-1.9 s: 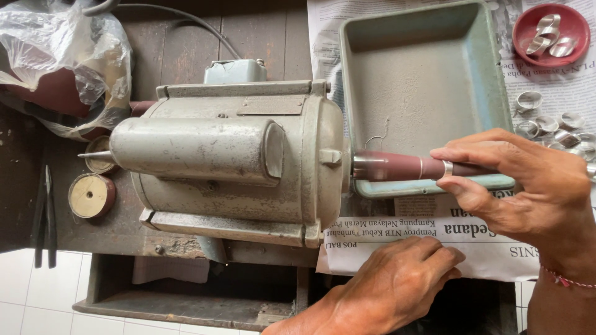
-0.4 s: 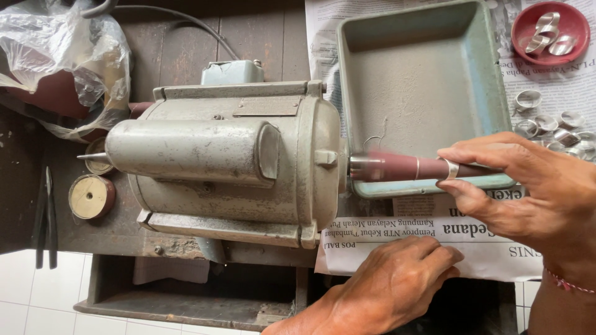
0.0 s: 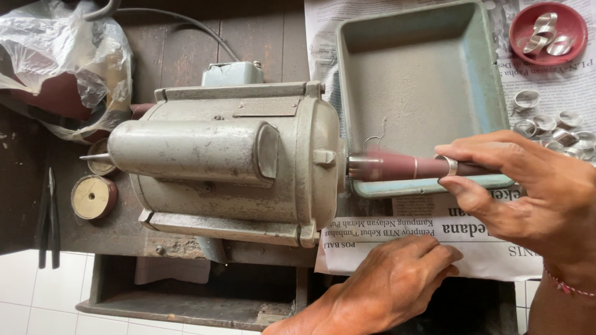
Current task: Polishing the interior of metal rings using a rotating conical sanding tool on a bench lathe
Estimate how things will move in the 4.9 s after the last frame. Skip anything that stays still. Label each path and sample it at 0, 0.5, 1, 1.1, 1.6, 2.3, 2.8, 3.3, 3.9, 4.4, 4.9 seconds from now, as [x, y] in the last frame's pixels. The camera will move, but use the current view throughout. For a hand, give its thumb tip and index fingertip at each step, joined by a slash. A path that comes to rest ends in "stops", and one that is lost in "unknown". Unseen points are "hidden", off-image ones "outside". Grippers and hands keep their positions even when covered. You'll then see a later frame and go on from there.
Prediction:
right hand: [446, 173]/[447, 148] [449, 179]/[463, 156] [452, 169]/[465, 160] [458, 169]/[466, 165] [463, 173]/[475, 164] [453, 175]/[459, 165] [459, 174]/[464, 170] [450, 178]/[466, 170] [450, 177]/[470, 168] [448, 178]/[464, 167] [448, 179]/[464, 165]

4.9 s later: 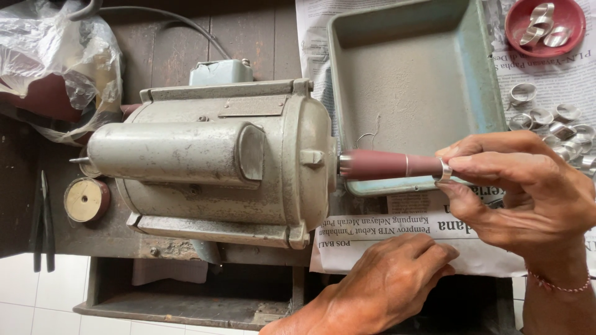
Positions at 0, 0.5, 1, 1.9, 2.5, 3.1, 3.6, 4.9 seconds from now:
silver ring: [444, 170] [438, 169] [460, 164] [493, 198] [517, 172] [463, 169] [459, 171] [451, 166]
right hand: [441, 176]/[457, 162] [433, 174]/[449, 153] [461, 172]/[468, 143] [483, 209]/[499, 189] [509, 177]/[526, 159] [457, 178]/[475, 158] [452, 181]/[470, 157] [449, 173]/[454, 149]

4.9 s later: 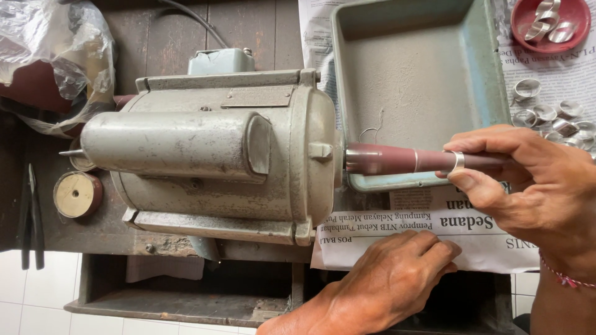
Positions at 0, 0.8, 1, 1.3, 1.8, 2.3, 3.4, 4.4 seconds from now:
silver ring: [457, 162] [454, 160] [463, 165] [464, 161] [480, 158] [467, 165] [466, 165] [531, 186]
right hand: [455, 169]/[461, 145] [452, 166]/[456, 146] [458, 177]/[468, 148] [462, 171]/[467, 146] [472, 172]/[496, 140] [459, 173]/[478, 145] [460, 172]/[478, 154] [518, 199]/[531, 188]

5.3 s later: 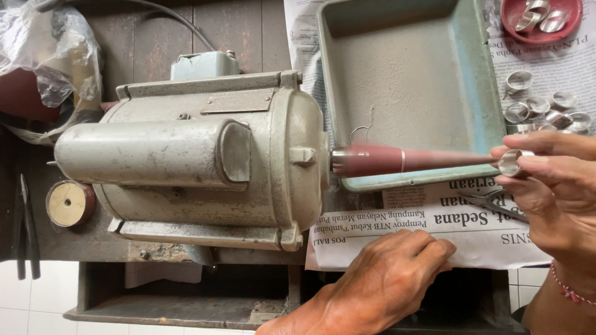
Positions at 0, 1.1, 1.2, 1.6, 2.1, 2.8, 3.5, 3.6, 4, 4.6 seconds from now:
silver ring: [513, 163] [461, 164] [460, 164] [489, 160] [524, 161] [486, 159] [448, 165] stops
right hand: [509, 174]/[525, 164] [455, 165]/[475, 156] [454, 166]/[474, 156] [487, 155]/[500, 152] [515, 150]/[528, 143] [481, 165]/[498, 152] [448, 165]/[468, 159] [448, 165]/[468, 161] [450, 163]/[476, 159] [451, 169]/[470, 161]

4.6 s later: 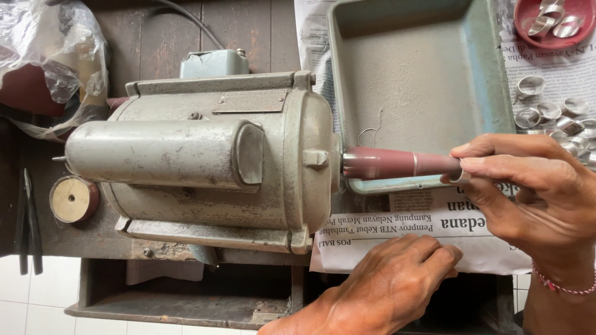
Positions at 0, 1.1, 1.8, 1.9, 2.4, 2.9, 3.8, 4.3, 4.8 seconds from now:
silver ring: [460, 172] [466, 173] [503, 167] [501, 167] [505, 173] [486, 173] [554, 169] [536, 186] [533, 195]
right hand: [460, 173]/[481, 167] [469, 180]/[483, 155] [486, 170]/[513, 145] [487, 176]/[528, 149] [501, 170]/[528, 157] [481, 181]/[496, 159] [539, 177]/[542, 162] [521, 187]/[543, 175] [512, 196]/[553, 178]

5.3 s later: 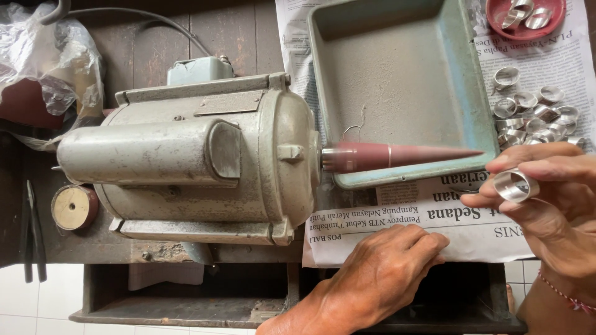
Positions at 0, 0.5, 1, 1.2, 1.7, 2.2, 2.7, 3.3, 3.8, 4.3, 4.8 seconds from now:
silver ring: [514, 185] [516, 163] [460, 160] [448, 160] [445, 159] [449, 157] [453, 161] [459, 162] stops
right hand: [509, 204]/[528, 167] [506, 176]/[519, 149] [453, 178]/[466, 146] [445, 182]/[459, 147] [441, 181]/[456, 144] [443, 169]/[467, 149] [445, 175]/[464, 146] [451, 174]/[464, 153] [454, 170]/[467, 150] [449, 177]/[469, 150] [452, 169]/[461, 148]

